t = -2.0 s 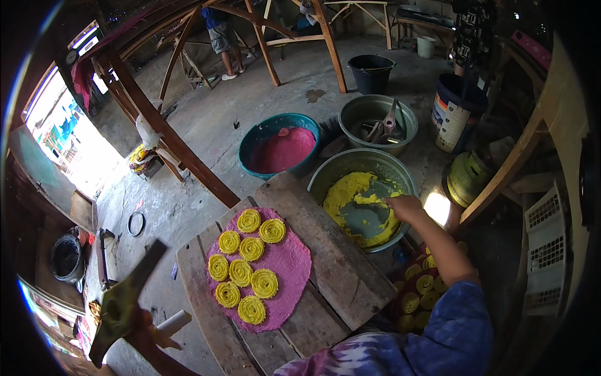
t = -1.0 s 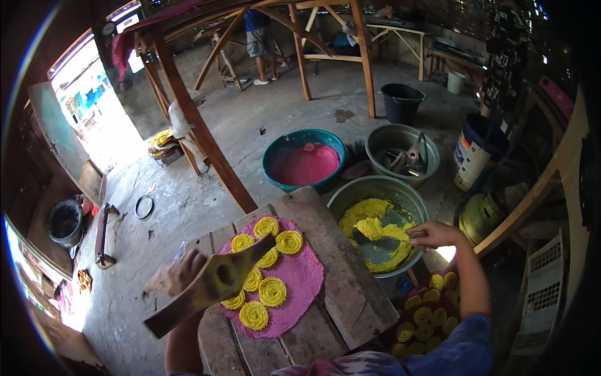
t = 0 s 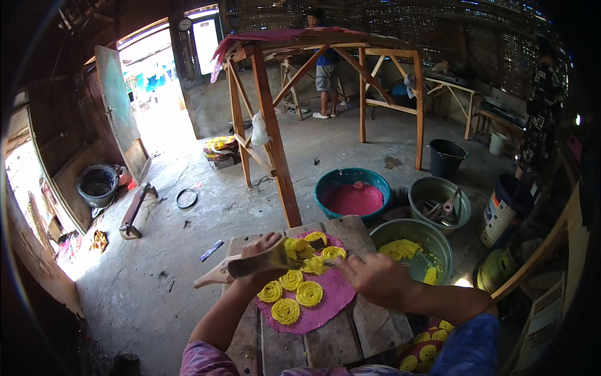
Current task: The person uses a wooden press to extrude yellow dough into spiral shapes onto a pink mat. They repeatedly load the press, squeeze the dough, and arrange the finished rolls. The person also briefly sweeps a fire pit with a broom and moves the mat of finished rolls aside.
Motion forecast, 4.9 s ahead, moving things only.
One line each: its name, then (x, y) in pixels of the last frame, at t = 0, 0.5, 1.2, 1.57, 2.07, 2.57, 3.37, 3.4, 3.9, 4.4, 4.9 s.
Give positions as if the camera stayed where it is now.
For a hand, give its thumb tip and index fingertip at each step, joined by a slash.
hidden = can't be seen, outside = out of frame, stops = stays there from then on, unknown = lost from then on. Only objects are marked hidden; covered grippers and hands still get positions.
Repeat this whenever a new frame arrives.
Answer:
wooden dough press: (272, 258) (280, 262) (281, 246) (287, 243) (279, 237) (280, 259) (333, 313) (333, 318) (349, 330) (337, 289) (240, 274)
wooden spatula: (324, 263) (319, 252) (322, 241) (341, 246) (401, 247) (418, 277) stops
left hand: (294, 263)/(282, 242) (299, 259)/(282, 241) (308, 241)/(293, 224) (305, 235)/(291, 221) (296, 232)/(280, 218) (255, 233)/(264, 230) (332, 330)/(337, 316) (333, 335)/(341, 321) (342, 347)/(348, 336) (344, 313)/(349, 296) (263, 283)/(264, 286)
right hand: (360, 273)/(345, 258) (345, 262)/(334, 245) (334, 267)/(332, 240) (354, 270)/(351, 255) (407, 265)/(406, 261) (380, 272)/(344, 281) (352, 333)/(360, 274) (352, 338)/(357, 280) (361, 349)/(370, 295) (390, 248)/(358, 262) (298, 346)/(293, 338)

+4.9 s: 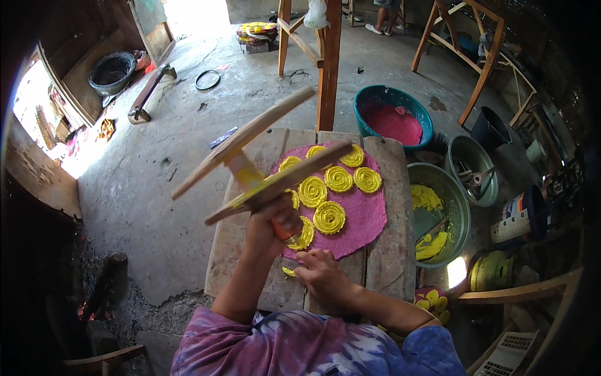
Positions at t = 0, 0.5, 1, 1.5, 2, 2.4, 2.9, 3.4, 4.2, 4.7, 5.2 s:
wooden dough press: (255, 180) (271, 190) (279, 199) (275, 208) (379, 273) (438, 219) (390, 177) (403, 168) (424, 168) (416, 165) (438, 173)
small yellow dough scrap: (289, 272) (314, 238) (347, 251) hidden hidden hidden hidden hidden hidden hidden hidden
left hand: (284, 197)/(284, 202) (304, 203)/(304, 196) (306, 217)/(305, 207) (298, 227)/(297, 213) (350, 294)/(384, 255) (439, 103)/(468, 102) (337, 110)/(360, 105) (336, 95)/(359, 91) (379, 139)/(387, 158) (371, 173)/(369, 173) (366, 191)/(365, 185)
right hand: (299, 278)/(296, 268) (326, 232)/(309, 226) (360, 231)/(347, 236) (417, 235)/(418, 234) (409, 321)/(353, 304) (471, 256)/(406, 252) (425, 190)/(404, 206) (441, 186)/(421, 200) (455, 200)/(433, 204) (445, 196)/(422, 200) (464, 213)/(438, 206)

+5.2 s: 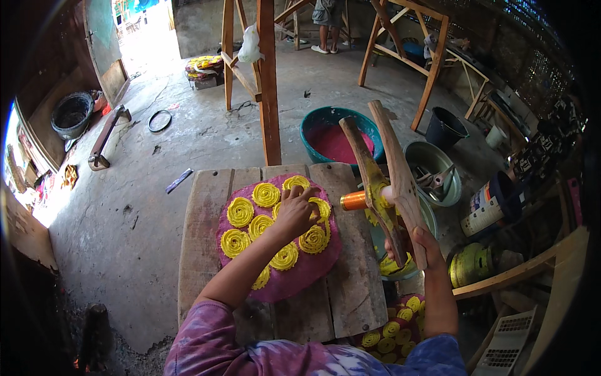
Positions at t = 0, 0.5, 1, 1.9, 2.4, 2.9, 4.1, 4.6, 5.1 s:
wooden dough press: (385, 194) (399, 205) (383, 232) (324, 233) (337, 239) (359, 225) (363, 214) (384, 236) (390, 193)
left hand: (318, 220)/(316, 214) (306, 225)/(303, 222) (286, 176)/(306, 165) (251, 163)/(276, 166) (262, 163)/(283, 171) (303, 205)/(322, 221) (288, 255)/(291, 252) (293, 279)/(297, 274) (257, 229)/(254, 220)
right hand: (419, 229)/(391, 226) (428, 241)/(401, 233) (422, 270)/(387, 255) (370, 241)/(358, 269) (379, 247)/(370, 274) (401, 242)/(381, 259) (403, 248)/(374, 255) (411, 266)/(380, 267) (411, 218)/(376, 222)

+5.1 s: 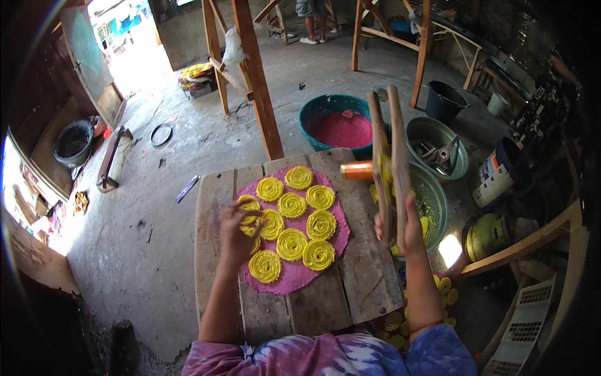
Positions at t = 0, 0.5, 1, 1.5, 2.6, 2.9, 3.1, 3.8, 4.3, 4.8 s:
wooden dough press: (388, 169) (348, 144) (339, 144) (341, 143) (341, 145) (340, 143) (339, 142) (337, 143) (337, 144) (332, 140)
left hand: (262, 224)/(258, 215) (203, 189)/(204, 192) (203, 190)/(206, 194) (209, 189)/(209, 194) (212, 188)/(215, 194) (214, 187)/(216, 193) (214, 187)/(216, 193) (211, 189)/(213, 195) (210, 190)/(212, 197) (211, 184)/(216, 186)
right hand: (412, 192)/(378, 200) (367, 146)/(338, 159) (361, 145)/(334, 163) (363, 146)/(336, 164) (363, 146)/(337, 164) (363, 145)/(337, 163) (362, 145)/(337, 162) (359, 146)/(333, 164) (358, 146)/(333, 165) (350, 146)/(328, 154)

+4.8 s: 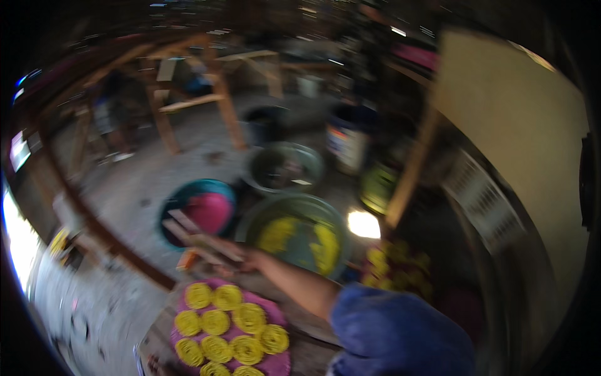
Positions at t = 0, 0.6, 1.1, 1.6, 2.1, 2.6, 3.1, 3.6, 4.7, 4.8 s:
wooden dough press: (199, 243) (211, 234) (207, 249) (202, 242) (172, 292) (152, 340) (147, 338) stops
long-handled broom: hidden (255, 200) (255, 200) (255, 200) (255, 200) (255, 200) (255, 200) (255, 200) (344, 231) (344, 225)
left hand: (149, 348)/(154, 347) (168, 328)/(169, 326) (151, 372)/(147, 367) (155, 358)/(161, 359) (146, 361)/(146, 360) (141, 372)/(136, 370) outside/(134, 374) outside/(132, 375) (132, 359)/(127, 359) (131, 359)/(126, 359)
right hand: (216, 238)/(205, 258) (202, 240)/(194, 262) (209, 240)/(199, 265) (218, 234)/(214, 258) (206, 296)/(190, 270) (172, 323)/(148, 318) (297, 243)/(287, 233) (342, 266)/(342, 263) (345, 232)/(345, 229) (345, 228)/(346, 225)

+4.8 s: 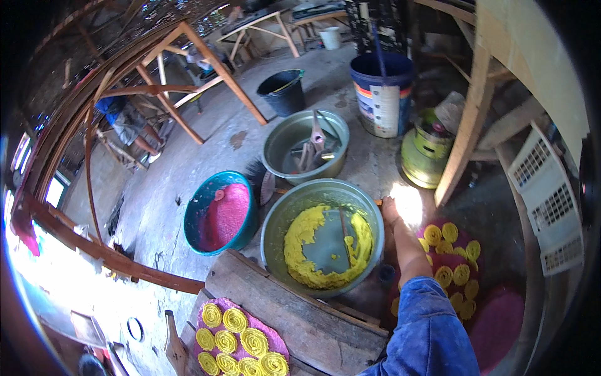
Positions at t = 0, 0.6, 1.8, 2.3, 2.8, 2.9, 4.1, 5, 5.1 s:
long-handled broom: (378, 202) (309, 187) (303, 188) (160, 197) (89, 352) outside hidden hidden hidden
left hand: (176, 366)/(174, 366) outside outside outside unknown
right hand: (381, 204)/(382, 199) (350, 185)/(350, 184) (381, 278)/(372, 264) (324, 351)/(301, 325) outside (243, 346)/(234, 354) (250, 341)/(241, 335) (254, 341)/(246, 328) (256, 338)/(249, 325)

